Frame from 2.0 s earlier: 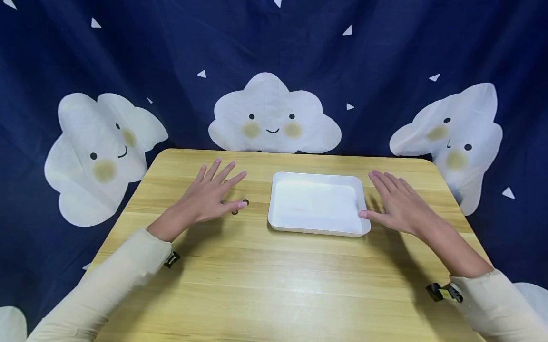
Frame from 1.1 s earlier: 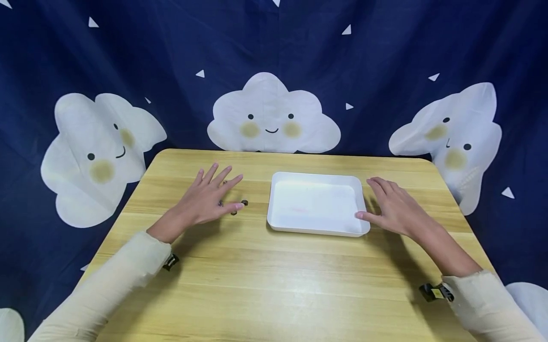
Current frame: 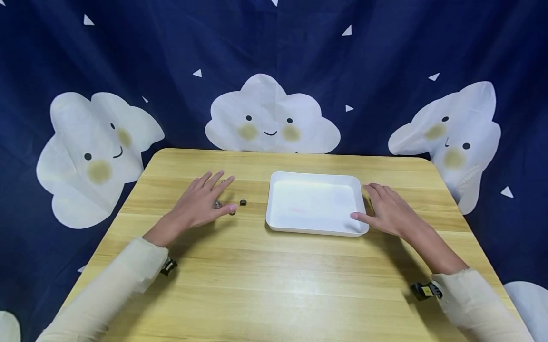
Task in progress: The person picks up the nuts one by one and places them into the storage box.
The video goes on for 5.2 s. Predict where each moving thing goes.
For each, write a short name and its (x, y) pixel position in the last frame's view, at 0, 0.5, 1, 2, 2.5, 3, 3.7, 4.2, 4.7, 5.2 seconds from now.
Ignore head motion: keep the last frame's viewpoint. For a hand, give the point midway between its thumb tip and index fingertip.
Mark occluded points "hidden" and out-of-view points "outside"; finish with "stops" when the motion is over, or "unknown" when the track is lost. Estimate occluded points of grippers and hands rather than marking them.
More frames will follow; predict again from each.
left hand: (232, 193) (231, 196) (230, 201) (229, 208) (230, 210) (231, 212) (229, 215) (231, 213) (230, 211) (232, 208)

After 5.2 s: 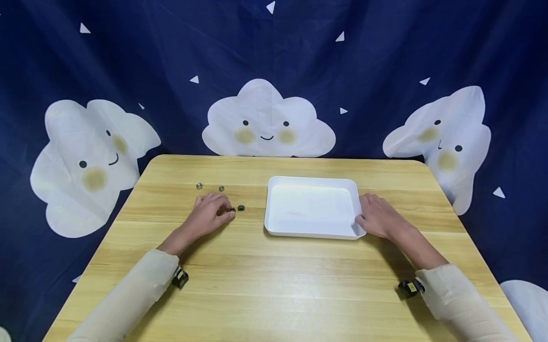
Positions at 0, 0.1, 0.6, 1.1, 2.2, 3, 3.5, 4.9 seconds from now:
black hex nut: (231, 210) (232, 209) (236, 205) (240, 199) (256, 190) (274, 185) (286, 185) (307, 194)
left hand: (230, 212) (231, 212) (235, 207) (238, 200) (255, 191) (273, 186) (284, 188) (304, 197)

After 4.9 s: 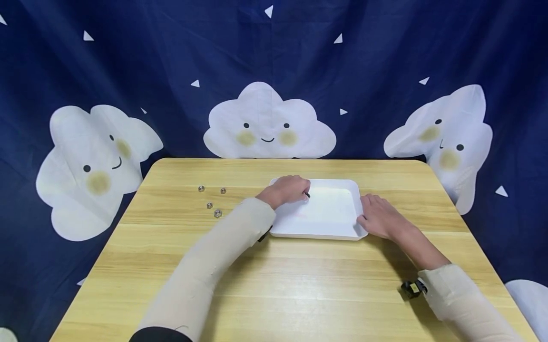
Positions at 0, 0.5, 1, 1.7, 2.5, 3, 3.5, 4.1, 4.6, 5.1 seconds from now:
left hand: (305, 198) (303, 201) (301, 203) (302, 202) (291, 193) (282, 189) (272, 191) (260, 196) (251, 203) (242, 209)

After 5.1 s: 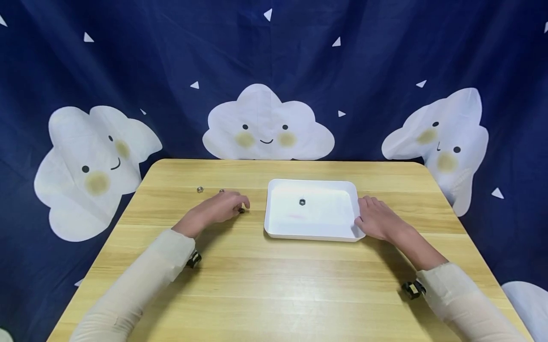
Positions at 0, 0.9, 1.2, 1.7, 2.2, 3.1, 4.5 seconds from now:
black hex nut: (241, 210) (241, 210) (242, 209) (244, 210) (247, 208) (252, 197) (270, 191)
left hand: (241, 210) (239, 211) (239, 210) (242, 212) (245, 212) (252, 200) (270, 194)

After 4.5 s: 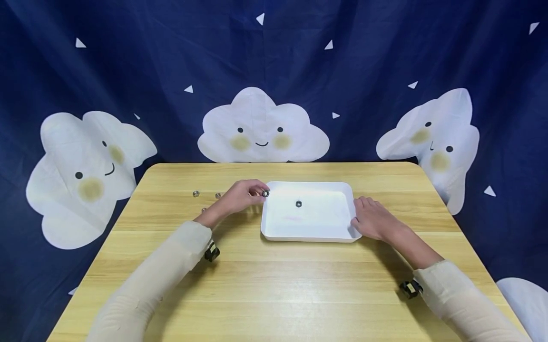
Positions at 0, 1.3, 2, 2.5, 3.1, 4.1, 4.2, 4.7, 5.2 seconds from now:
black hex nut: (265, 193) (288, 198) (293, 205) stops
left hand: (266, 196) (288, 202) (291, 209) (289, 207) (289, 206) (290, 201) (289, 202) (285, 200) (279, 200)

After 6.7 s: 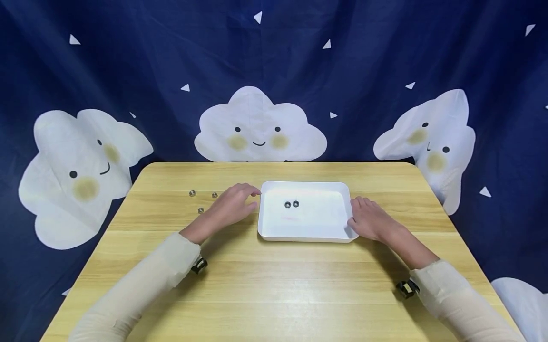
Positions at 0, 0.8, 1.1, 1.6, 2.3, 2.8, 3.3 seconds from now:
left hand: (256, 197) (245, 197) (239, 198) (232, 199) (223, 203) (216, 208) (211, 213)

